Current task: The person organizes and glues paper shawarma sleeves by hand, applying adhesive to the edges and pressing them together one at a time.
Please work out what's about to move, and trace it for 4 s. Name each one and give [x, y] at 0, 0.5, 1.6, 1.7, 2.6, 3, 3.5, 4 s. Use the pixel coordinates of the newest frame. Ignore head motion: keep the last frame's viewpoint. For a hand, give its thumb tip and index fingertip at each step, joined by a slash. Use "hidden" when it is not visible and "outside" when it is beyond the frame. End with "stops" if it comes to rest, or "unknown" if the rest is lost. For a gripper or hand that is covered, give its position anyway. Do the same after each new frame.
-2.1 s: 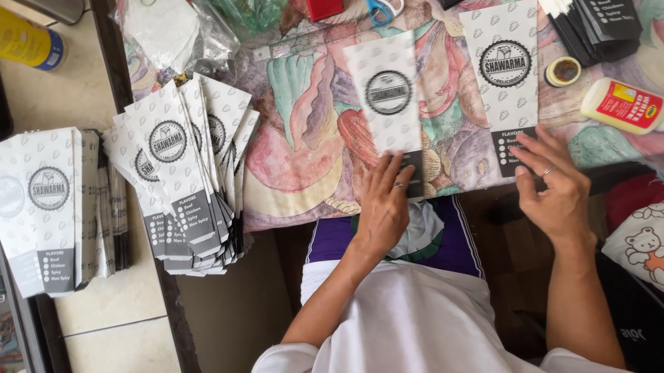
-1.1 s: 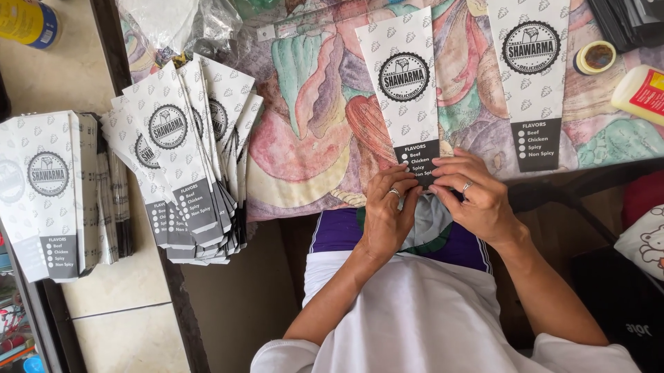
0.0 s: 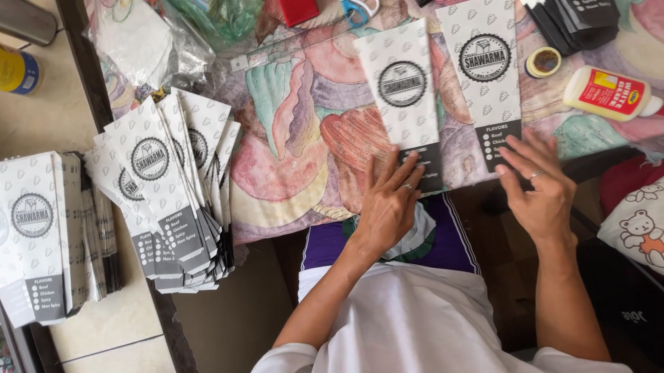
white shawarma paper sleeve: [406, 104] [448, 90] stops
white shawarma paper sleeve: hidden hidden [271, 145] [298, 138] [354, 110] [353, 119] [355, 119] [359, 116]
white shawarma paper sleeve: hidden hidden [242, 153] [260, 148] [294, 148] stops
left hand: [417, 187]/[423, 166] [458, 178]/[464, 155] [312, 190]/[287, 163] [332, 187]/[309, 158] [384, 202]/[377, 187] [385, 203]/[380, 196] [385, 193]/[380, 188] [375, 196]/[383, 175]
right hand: [500, 163]/[499, 152] [507, 160]/[509, 148] [477, 165]/[483, 152] [436, 175]/[439, 166] [384, 203]/[382, 187] [388, 201]/[388, 197] [386, 192]/[394, 189] [436, 172]/[428, 164]

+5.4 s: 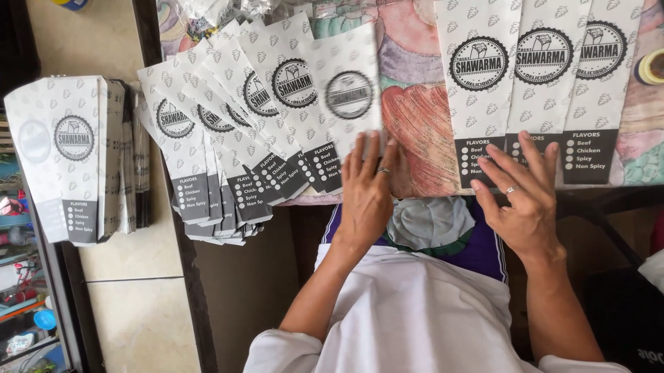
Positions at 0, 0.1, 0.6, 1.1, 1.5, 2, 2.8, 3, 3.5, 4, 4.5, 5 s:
white shawarma paper sleeve: [353, 114] [382, 108] [428, 97] stops
white shawarma paper sleeve: [301, 105] [301, 105] [301, 105] [301, 105] [301, 105] [301, 105] [373, 94] [371, 94] [371, 101] stops
left hand: [372, 177]/[393, 140] [399, 170]/[419, 136] [441, 174]/[438, 164] [430, 193]/[427, 190] [428, 185]/[426, 183] [372, 177]/[386, 158] [400, 173]/[410, 150] [387, 187]/[388, 177] [392, 197]/[392, 187] [388, 193]/[386, 187] [389, 183]/[386, 177] [341, 169]/[315, 152]
right hand: [475, 177]/[481, 162] [473, 177]/[478, 161] [476, 179]/[479, 165] [440, 192]/[444, 188] [439, 184]/[445, 185] [445, 184]/[440, 178] [453, 185]/[436, 175] [452, 183]/[434, 176] [417, 189]/[416, 177] [397, 192]/[402, 191] [400, 182]/[403, 183] [404, 183]/[402, 180]

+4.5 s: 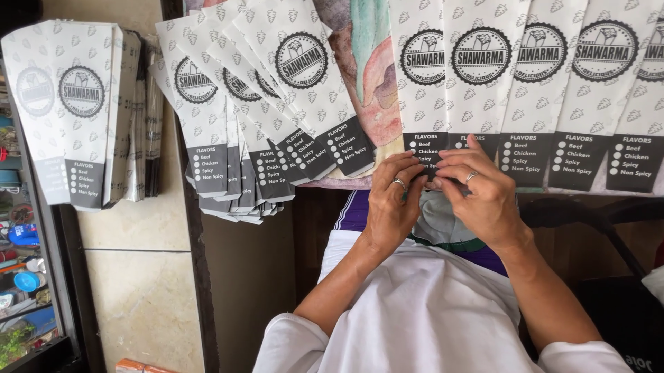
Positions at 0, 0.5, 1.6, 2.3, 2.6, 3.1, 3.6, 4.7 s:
white shawarma paper sleeve: [314, 84] [305, 85] [248, 80] [384, 88] stops
white shawarma paper sleeve: hidden hidden [224, 91] [239, 89] stops
loose pile of shawarma sleeves: [244, 111] [244, 111] [225, 111] [234, 109] stops
left hand: [424, 173]/[422, 166] [373, 153]/[349, 132] [268, 115]/[267, 109] [365, 120]/[394, 98] [400, 147]/[398, 119] [383, 185]/[380, 176] [379, 181]/[376, 178] [308, 102]/[265, 59]
right hand: [435, 173]/[439, 174] [438, 174]/[437, 171] [442, 173]/[436, 174] [439, 178]/[437, 171] [438, 177]/[435, 171] [394, 187]/[398, 181] [387, 180]/[393, 180] [395, 176]/[395, 178]

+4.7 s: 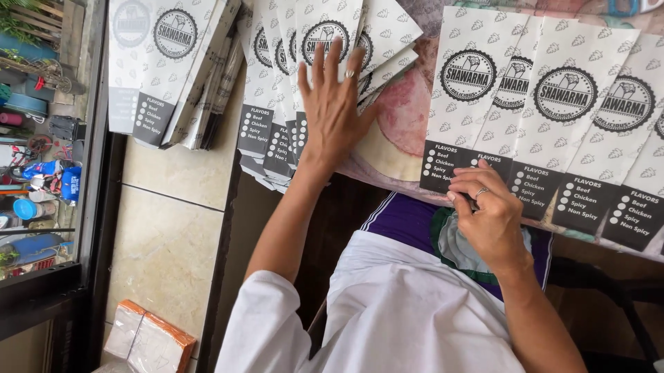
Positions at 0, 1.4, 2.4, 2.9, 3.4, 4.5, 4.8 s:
white shawarma paper sleeve: [325, 68] [420, 86] [419, 91] [419, 91] [421, 91] [423, 88] [430, 96]
left hand: [379, 99]/[357, 46] [406, 144]/[419, 119] [414, 156]/[413, 139] [388, 183]/[391, 177] [390, 171]/[388, 170] [397, 177]/[389, 164] [385, 176]/[400, 168]
right hand: [451, 188]/[452, 190] [450, 189]/[451, 187] [438, 188]/[435, 184] [398, 185]/[403, 180] [404, 176]/[410, 177] [407, 177]/[409, 177] [420, 182]/[412, 180]

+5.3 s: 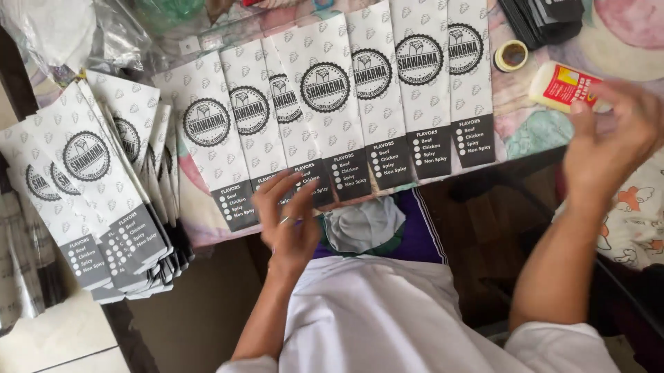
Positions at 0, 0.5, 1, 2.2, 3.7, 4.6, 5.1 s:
white glue bottle with red nozzle: [570, 89] [649, 115] [563, 154] [565, 161] [572, 160] [560, 160] [491, 164]
left hand: [304, 188]/[316, 182] [475, 133]/[481, 138] [485, 158]/[481, 137] [473, 160]/[480, 133] [458, 145]/[482, 131] [441, 144]/[438, 145] [433, 168]/[439, 144]
right hand: [570, 103]/[585, 86] [605, 122]/[648, 117] [542, 156]/[572, 146] [546, 159]/[571, 158] [553, 157]/[579, 155] [548, 164]/[570, 152] [476, 168]/[499, 160]

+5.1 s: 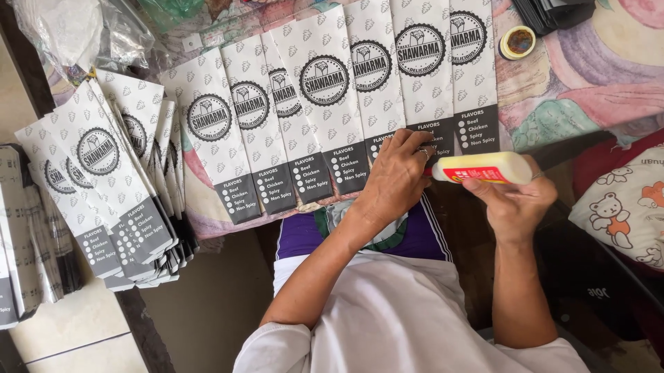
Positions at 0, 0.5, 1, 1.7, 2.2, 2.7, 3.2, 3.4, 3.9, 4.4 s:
white glue bottle with red nozzle: [483, 170] [530, 169] [502, 168] [525, 168] [491, 166] [439, 175] [469, 171] [442, 173] [492, 167] [417, 177]
left hand: [426, 176]/[430, 151] [433, 166]/[431, 152] [409, 158]/[431, 149] [409, 159]/[432, 150] [391, 170]/[390, 163] [390, 187]/[390, 164] [391, 172]/[392, 163] [375, 170]/[391, 161] [364, 166]/[379, 158] [356, 198]/[349, 178]
right hand: [469, 174]/[491, 165] [512, 171]/[534, 169] [486, 171]/[516, 160] [510, 171]/[534, 163] [480, 172]/[501, 161] [427, 181]/[447, 172] [456, 175]/[478, 165] [431, 179]/[450, 169] [480, 173]/[501, 160] [406, 184]/[422, 175]

